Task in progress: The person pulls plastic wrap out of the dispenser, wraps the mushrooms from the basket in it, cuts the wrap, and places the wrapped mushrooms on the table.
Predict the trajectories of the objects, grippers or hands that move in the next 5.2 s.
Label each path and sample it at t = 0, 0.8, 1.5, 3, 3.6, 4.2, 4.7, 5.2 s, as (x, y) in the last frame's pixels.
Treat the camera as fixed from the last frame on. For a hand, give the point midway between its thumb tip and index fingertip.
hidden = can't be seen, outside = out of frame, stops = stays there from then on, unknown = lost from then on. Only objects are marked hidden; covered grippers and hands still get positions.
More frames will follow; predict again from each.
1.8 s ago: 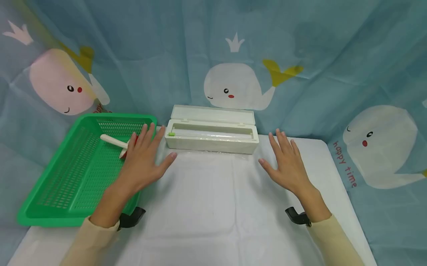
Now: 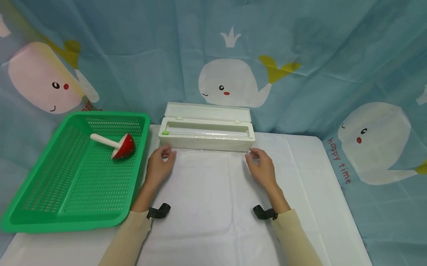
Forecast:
right hand: (244, 153) (240, 156) (241, 158) (248, 160) (249, 155) (250, 155) (252, 152) (253, 151)

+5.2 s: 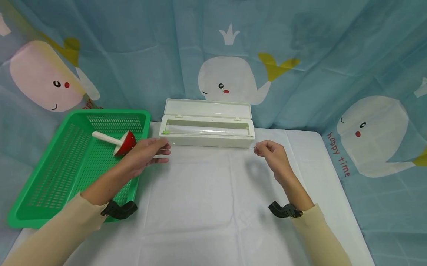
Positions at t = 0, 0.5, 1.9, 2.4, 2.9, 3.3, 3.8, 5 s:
left hand: (165, 144) (163, 146) (162, 147) (161, 150) (160, 153) (158, 155) (158, 157) (157, 160)
right hand: (253, 147) (254, 150) (256, 150) (256, 151) (257, 152) (257, 154) (258, 156) (260, 161)

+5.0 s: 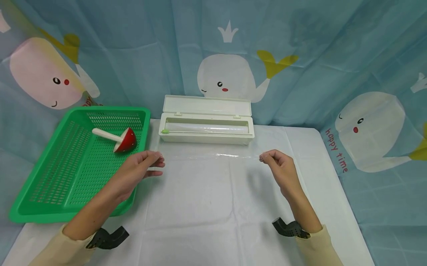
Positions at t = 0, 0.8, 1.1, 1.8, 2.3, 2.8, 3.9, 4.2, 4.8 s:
clear plastic wrap: (209, 143) (209, 144) (209, 144) (209, 146) (209, 147) (209, 150) stops
left hand: (157, 156) (156, 158) (155, 158) (155, 161) (155, 165) (157, 168) (156, 174) stops
right hand: (259, 157) (260, 158) (261, 159) (261, 160) (261, 163) (259, 167) (260, 171) stops

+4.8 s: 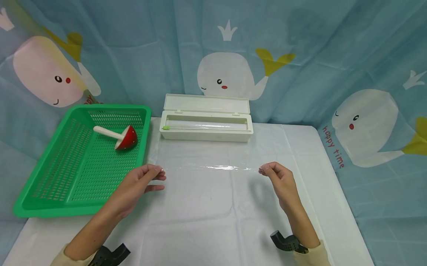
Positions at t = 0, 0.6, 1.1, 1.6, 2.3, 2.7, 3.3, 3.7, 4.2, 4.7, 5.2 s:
clear plastic wrap: (209, 149) (210, 150) (209, 151) (210, 152) (210, 153) (210, 154) (210, 155) (211, 156) (211, 158) (210, 158) (210, 161)
left hand: (157, 171) (157, 174) (157, 176) (156, 177) (155, 180) (155, 181) (153, 182) (153, 185) (153, 186) (155, 187) (156, 191)
right hand: (259, 170) (260, 171) (260, 173) (260, 175) (261, 176) (262, 176) (262, 178) (263, 179) (263, 183) (261, 183) (261, 187)

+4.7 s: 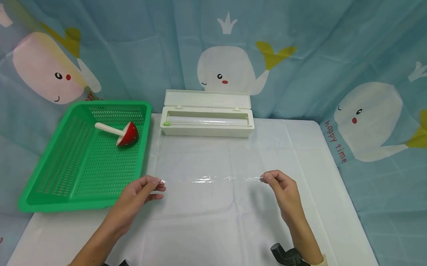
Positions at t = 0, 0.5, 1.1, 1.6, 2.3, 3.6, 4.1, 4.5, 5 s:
clear plastic wrap: (210, 154) (210, 157) (210, 158) (210, 160) (210, 162) stops
left hand: (155, 183) (157, 187) (157, 190) (156, 193) (154, 194) (156, 197) stops
right hand: (261, 179) (261, 183) (260, 185) (262, 187) (260, 190) (261, 193) stops

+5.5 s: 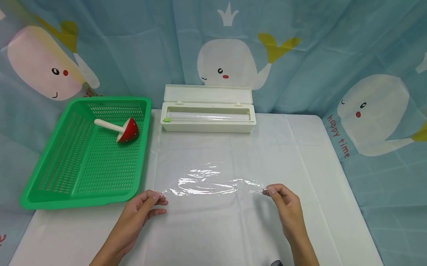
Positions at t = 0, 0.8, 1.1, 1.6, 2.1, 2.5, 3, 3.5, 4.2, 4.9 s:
clear plastic wrap: (211, 162) (210, 163) (210, 163) (210, 164) (210, 165) (211, 165) (211, 166) (211, 167) (211, 169) (210, 171)
left hand: (157, 199) (157, 201) (157, 201) (157, 202) (157, 204) (156, 206) (156, 208) (157, 209) stops
right hand: (265, 192) (262, 195) (262, 196) (263, 197) (264, 197) (264, 199) (265, 200) (264, 201) (264, 203) (263, 204)

